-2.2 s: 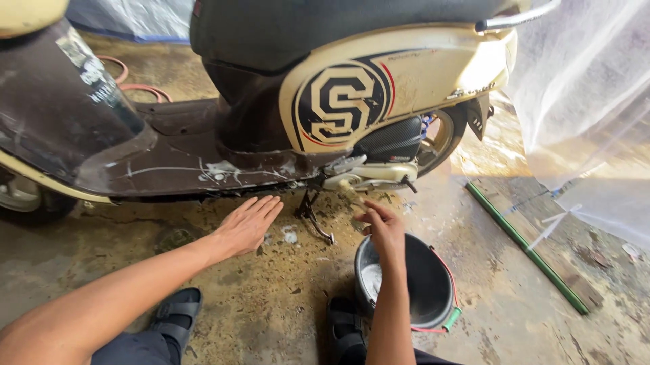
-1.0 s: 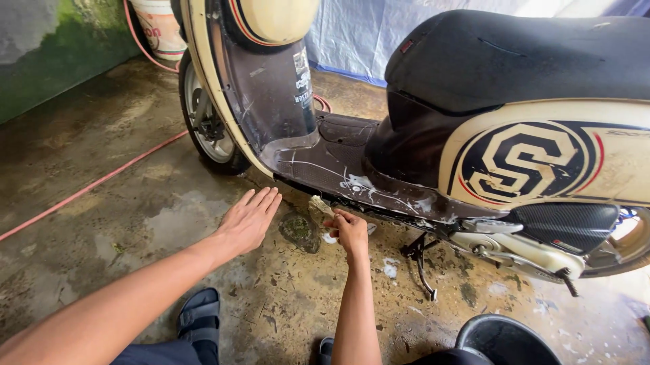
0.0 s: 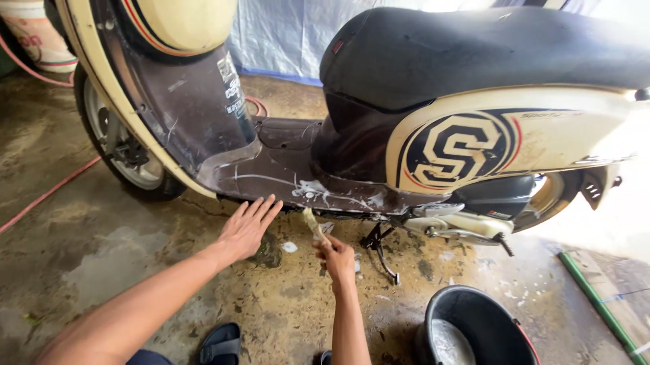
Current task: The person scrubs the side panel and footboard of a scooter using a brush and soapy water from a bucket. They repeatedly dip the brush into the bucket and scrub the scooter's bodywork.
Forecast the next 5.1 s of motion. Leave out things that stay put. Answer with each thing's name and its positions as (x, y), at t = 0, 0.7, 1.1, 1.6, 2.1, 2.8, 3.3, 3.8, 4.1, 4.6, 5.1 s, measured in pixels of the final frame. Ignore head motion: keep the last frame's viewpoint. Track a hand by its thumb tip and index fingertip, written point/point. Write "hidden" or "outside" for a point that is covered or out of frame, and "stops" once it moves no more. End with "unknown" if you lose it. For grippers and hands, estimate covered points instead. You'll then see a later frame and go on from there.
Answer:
small cream paintbrush: (316, 229) (344, 231) (328, 226) (313, 222) (292, 224) (304, 225) (296, 222) (298, 222) stops
left hand: (252, 237)/(278, 203) (265, 215)/(286, 190) (245, 224)/(266, 196) (240, 217)/(262, 189) (251, 220)/(270, 189) stops
right hand: (323, 243)/(326, 238) (343, 245)/(345, 243) (320, 244)/(324, 235) (304, 235)/(317, 223) (285, 236)/(294, 220) (296, 236)/(305, 225) (294, 234)/(298, 223) (298, 234)/(298, 224) (301, 234)/(304, 225) (305, 234)/(308, 226) (307, 234)/(305, 225)

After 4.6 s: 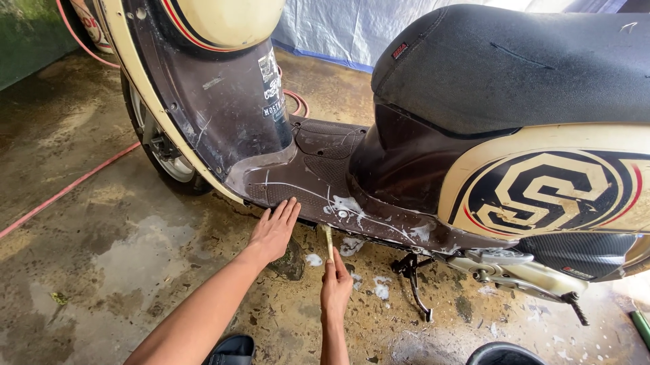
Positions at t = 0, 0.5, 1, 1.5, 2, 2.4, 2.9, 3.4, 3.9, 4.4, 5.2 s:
right hand: (329, 262)/(333, 250) (331, 262)/(330, 250) (332, 261)/(325, 249) (330, 265)/(324, 252) (331, 265)/(320, 253) (329, 263)/(317, 251) (327, 263)/(325, 249) (329, 264)/(330, 250) (331, 264)/(332, 251) (331, 264)/(332, 251) (324, 267)/(326, 255)

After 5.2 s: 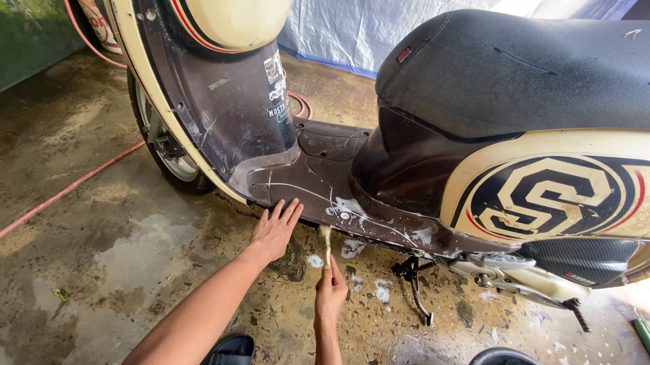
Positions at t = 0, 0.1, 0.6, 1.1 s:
small cream paintbrush: (327, 248) (340, 250) (346, 253) (345, 254)
right hand: (325, 267)/(327, 255) (335, 266)/(340, 255) (339, 271)/(346, 258) (338, 270)/(347, 258)

